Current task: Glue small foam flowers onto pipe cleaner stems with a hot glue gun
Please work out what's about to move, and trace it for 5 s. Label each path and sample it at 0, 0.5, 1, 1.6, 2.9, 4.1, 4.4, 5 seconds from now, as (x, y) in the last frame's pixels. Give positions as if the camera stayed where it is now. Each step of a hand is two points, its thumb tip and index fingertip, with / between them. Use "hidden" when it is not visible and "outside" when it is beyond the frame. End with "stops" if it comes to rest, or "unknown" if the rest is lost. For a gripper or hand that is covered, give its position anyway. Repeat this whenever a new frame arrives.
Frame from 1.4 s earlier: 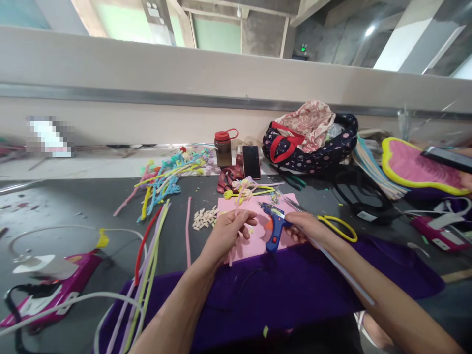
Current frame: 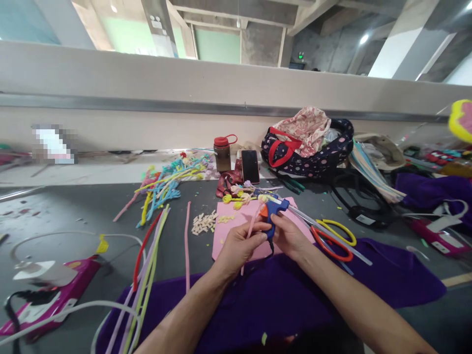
blue hot glue gun: (273, 209) (294, 203) (290, 214) (289, 222) (281, 225) stops
pink pipe cleaner stem with flower: (249, 233) (229, 235) (223, 225) (253, 246) (254, 251) stops
left hand: (269, 235)/(271, 227) (238, 209)/(245, 208) (234, 209)/(238, 210) (249, 220)/(254, 220) (252, 223)/(257, 226) stops
right hand: (270, 216)/(263, 213) (295, 209)/(284, 205) (284, 224)/(276, 217) (283, 231)/(273, 231) (278, 239)/(274, 238) (276, 240)/(277, 244) stops

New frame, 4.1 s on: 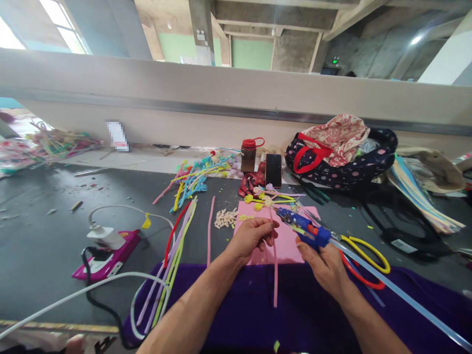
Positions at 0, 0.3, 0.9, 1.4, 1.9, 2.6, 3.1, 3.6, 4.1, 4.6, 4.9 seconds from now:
blue hot glue gun: (309, 231) (307, 231) (309, 231) (309, 230) (308, 232) (283, 236) (278, 245) (277, 249) stops
pink pipe cleaner stem with flower: (274, 253) (274, 251) (273, 252) (273, 252) (272, 251) (245, 221) (251, 221) (254, 237) (255, 249) (261, 257) (263, 256)
small yellow-green foam piece: (277, 345) (277, 345) (277, 345) (277, 345) (277, 345) (277, 345) (277, 345) (279, 330) (283, 310) (275, 268) (271, 250)
left hand: (276, 224)/(278, 228) (274, 222)/(277, 226) (274, 223)/(277, 227) (275, 223)/(278, 227) (273, 221)/(277, 225) (241, 200)/(245, 198) (245, 198)/(250, 196) (254, 213)/(259, 213) (257, 221)/(261, 224) (264, 223)/(268, 226) (266, 224)/(267, 229)
right hand: (299, 246)/(299, 250) (299, 245)/(298, 251) (300, 245)/(298, 248) (300, 245)/(297, 248) (299, 245)/(295, 247) (286, 251)/(291, 227) (284, 259)/(290, 239) outside/(281, 353) (287, 309)/(288, 314) (276, 223)/(274, 227) (274, 228)/(271, 233)

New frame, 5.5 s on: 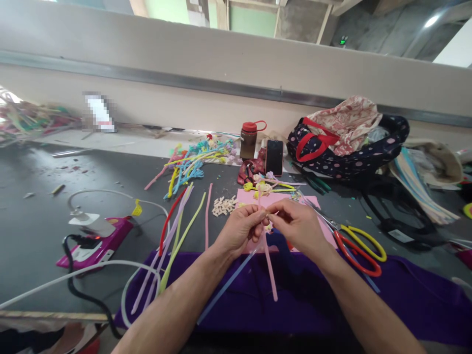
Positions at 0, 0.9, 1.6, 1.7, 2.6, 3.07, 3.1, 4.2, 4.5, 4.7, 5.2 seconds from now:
pink pipe cleaner stem with flower: (266, 246) (268, 247) (266, 249) (266, 249) (258, 264) (240, 271) (239, 271) (242, 269) stops
left hand: (266, 210)/(265, 221) (271, 215)/(269, 225) (269, 214)/(268, 226) (269, 215)/(267, 227) (274, 226)/(276, 237) (275, 235)/(275, 248) (275, 234)/(275, 248) (276, 240)/(274, 251) (276, 241)/(275, 252) (276, 241)/(275, 253) (273, 238)/(273, 249)
right hand: (272, 215)/(268, 215) (273, 219)/(275, 225) (275, 218)/(273, 218) (276, 217)/(274, 219) (294, 207)/(289, 207) (295, 224)/(291, 225) (294, 225)/(290, 226) (288, 227)/(286, 227) (286, 229)/(285, 229) (285, 230)/(284, 229) (292, 223)/(284, 221)

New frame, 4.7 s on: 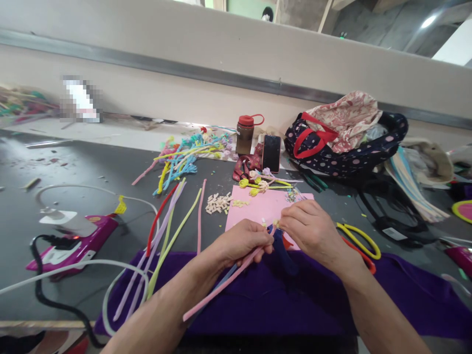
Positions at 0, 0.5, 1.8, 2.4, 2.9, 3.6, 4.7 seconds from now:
pink pipe cleaner stem with flower: (236, 271) (234, 269) (263, 251) (264, 255) (265, 260) (269, 258) (234, 254)
left hand: (273, 241)/(272, 253) (270, 238)/(270, 249) (271, 222)/(272, 227) (268, 220)/(266, 223) (269, 221)/(267, 228) (278, 228)/(271, 236) (253, 211)/(245, 219)
right hand: (282, 229)/(281, 229) (290, 222)/(281, 220) (267, 237)/(269, 247) (266, 244)/(268, 251) (279, 224)/(276, 228) (284, 218)/(282, 221) (278, 220)/(275, 223)

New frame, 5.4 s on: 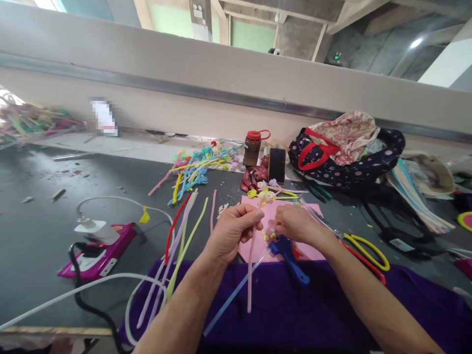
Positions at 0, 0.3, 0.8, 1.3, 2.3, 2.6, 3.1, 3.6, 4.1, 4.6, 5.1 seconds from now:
pink pipe cleaner stem with flower: (251, 251) (243, 243) (232, 232) (232, 231) (240, 237) (239, 235) (244, 238) (262, 254) (259, 258) stops
left hand: (263, 212)/(258, 222) (253, 205)/(249, 214) (236, 196)/(233, 203) (237, 198)/(234, 206) (245, 202)/(242, 211) (243, 200)/(241, 208) (244, 200)/(243, 208) (265, 213)/(263, 222) (270, 218)/(265, 227) (271, 218)/(264, 226) (272, 223)/(266, 227)
right hand: (276, 223)/(278, 224) (266, 221)/(269, 226) (259, 225)/(261, 228) (240, 209)/(239, 208) (253, 204)/(251, 204) (243, 204)/(244, 204) (254, 196)/(252, 195) (266, 214)/(265, 214) (271, 217)/(270, 220) (272, 216)/(270, 221) (276, 221)/(274, 225)

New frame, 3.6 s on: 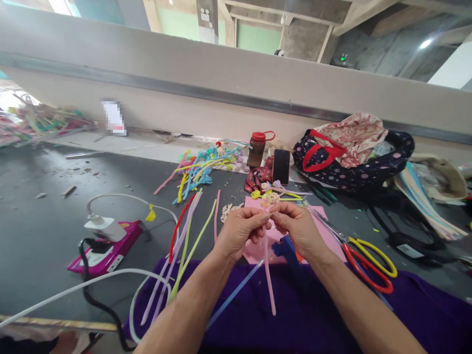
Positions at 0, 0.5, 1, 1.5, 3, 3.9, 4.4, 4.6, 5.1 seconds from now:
blue hot glue gun: (285, 250) (285, 250) (285, 250) (285, 250) (339, 242) (324, 250) (321, 249) stops
left hand: (270, 214)/(268, 223) (275, 219)/(270, 228) (277, 219)/(269, 227) (277, 224)/(271, 228) (279, 222)/(273, 232) (283, 225)/(276, 232) stops
right hand: (271, 215)/(270, 215) (276, 218)/(275, 222) (277, 217)/(274, 222) (282, 222)/(279, 227) (351, 248)/(322, 238) (329, 268)/(306, 257) (324, 266)/(306, 260) (322, 268)/(303, 261) (320, 267)/(303, 264)

